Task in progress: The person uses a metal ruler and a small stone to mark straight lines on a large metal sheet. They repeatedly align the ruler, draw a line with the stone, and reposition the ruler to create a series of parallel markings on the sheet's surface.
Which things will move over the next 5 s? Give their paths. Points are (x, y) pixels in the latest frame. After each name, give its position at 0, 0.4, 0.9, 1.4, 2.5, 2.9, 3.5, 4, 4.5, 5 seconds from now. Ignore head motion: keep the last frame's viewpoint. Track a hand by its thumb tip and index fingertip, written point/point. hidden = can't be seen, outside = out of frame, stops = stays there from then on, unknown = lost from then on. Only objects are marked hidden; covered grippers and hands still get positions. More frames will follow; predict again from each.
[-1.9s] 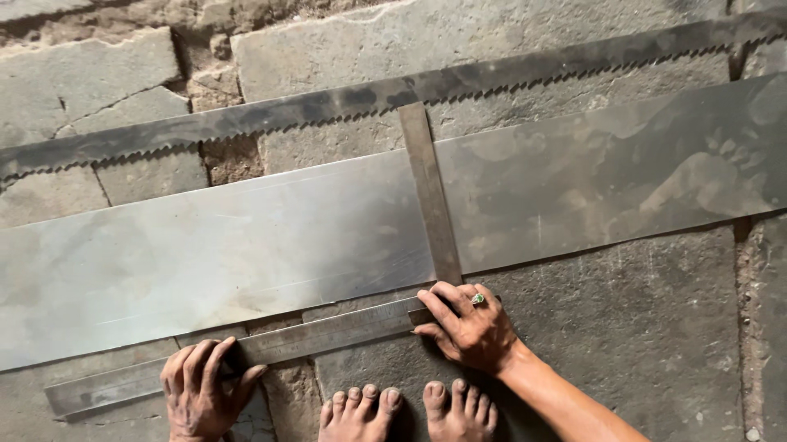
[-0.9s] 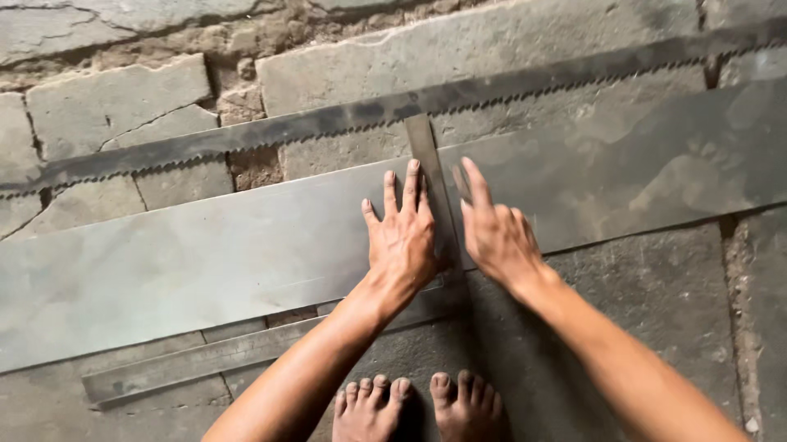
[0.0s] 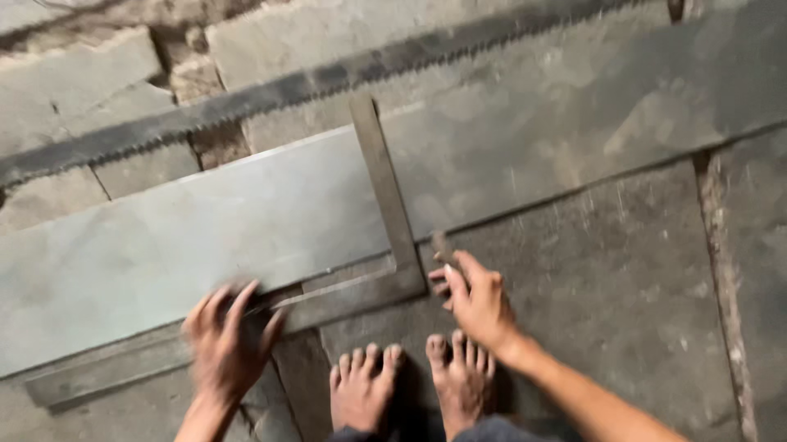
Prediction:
L-shaped metal ruler: (326, 303) (307, 309) (311, 312) (312, 313) (255, 318) (260, 317) (350, 294) (316, 312) (375, 322) (348, 234)
small flat marking stone: (443, 249) (385, 301) (390, 307) (388, 311) (461, 219) (400, 130) (436, 246) (382, 291) (447, 302) (421, 204)
left hand: (285, 314)/(252, 280) (245, 341)/(212, 308) (251, 344)/(221, 314) (252, 346)/(219, 316) (382, 245)/(362, 177) (403, 249)/(377, 153) (398, 228)/(379, 158) (243, 155)/(188, 114) (202, 242)/(197, 226) (282, 270)/(266, 240)
right hand: (448, 272)/(440, 257) (388, 309)/(381, 270) (402, 311)/(395, 275) (402, 314)/(393, 279) (458, 239)/(454, 216) (409, 158)/(404, 104) (449, 281)/(435, 234) (432, 315)/(394, 271) (454, 327)/(447, 278) (429, 224)/(427, 176)

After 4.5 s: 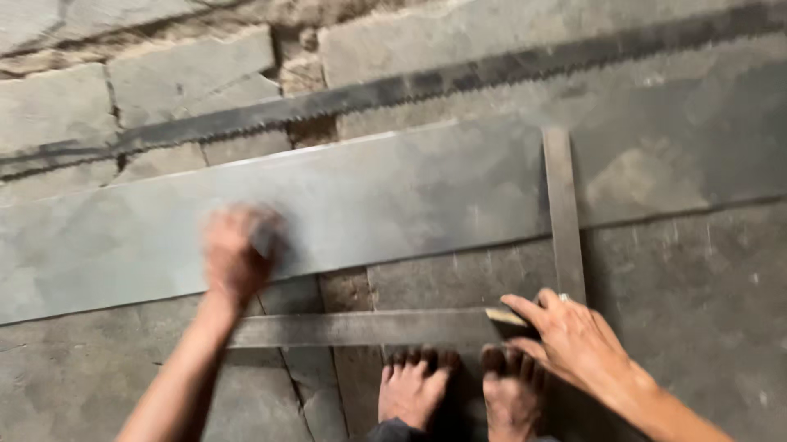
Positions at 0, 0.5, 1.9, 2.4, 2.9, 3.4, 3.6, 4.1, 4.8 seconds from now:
L-shaped metal ruler: (430, 327) (414, 237) (472, 230) (497, 205) (496, 210) (495, 209) (498, 210) stops
small flat marking stone: (505, 318) (494, 217) (498, 289) (528, 262) (530, 235) (524, 311) (521, 344) (538, 265) (556, 230)
left hand: (282, 226)/(280, 211) (347, 263)/(336, 232) (409, 247)/(407, 215) (416, 230)/(409, 207) (418, 236)/(410, 209) (419, 232)/(412, 207) (421, 236)/(418, 205) stops
right hand: (510, 344)/(508, 294) (498, 237)/(505, 189) (488, 302)/(492, 260) (524, 274)/(531, 255) (529, 246)/(538, 226) (522, 299)/(523, 290) (522, 348)/(521, 332) (537, 272)/(539, 260) (554, 234)/(563, 221)

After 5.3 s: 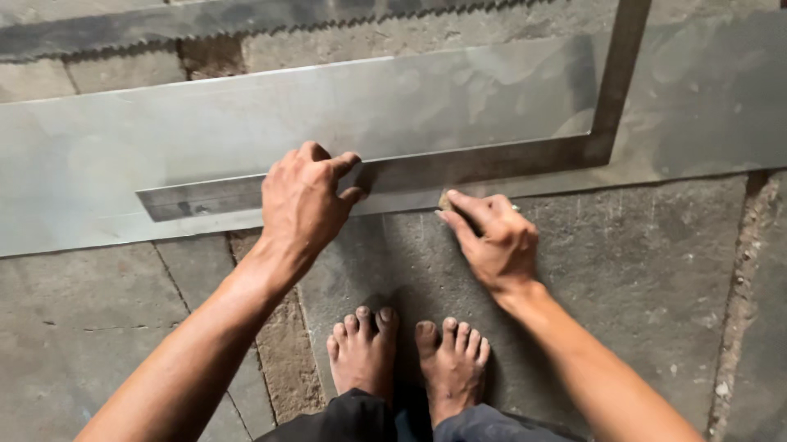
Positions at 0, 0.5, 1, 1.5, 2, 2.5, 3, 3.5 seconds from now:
L-shaped metal ruler: (455, 167) (455, 166) (401, 229) (323, 263) (328, 261) (301, 264) (290, 265) (349, 263)
small flat marking stone: (446, 201) (441, 197) (500, 216) (415, 264) (413, 267) (479, 198) (457, 224) (435, 266)
left hand: (360, 194)/(355, 157) (364, 193)/(358, 157) (326, 274)/(310, 229) (264, 284)/(235, 251) (261, 281)/(229, 245) (423, 241)/(410, 146) (415, 237)/(407, 152) (256, 286)/(221, 245)
right hand: (449, 218)/(457, 196) (442, 205)/(451, 188) (482, 236)/(499, 188) (424, 270)/(417, 233) (417, 277)/(414, 236) (477, 215)/(483, 178) (467, 259)/(472, 213) (446, 272)/(442, 233)

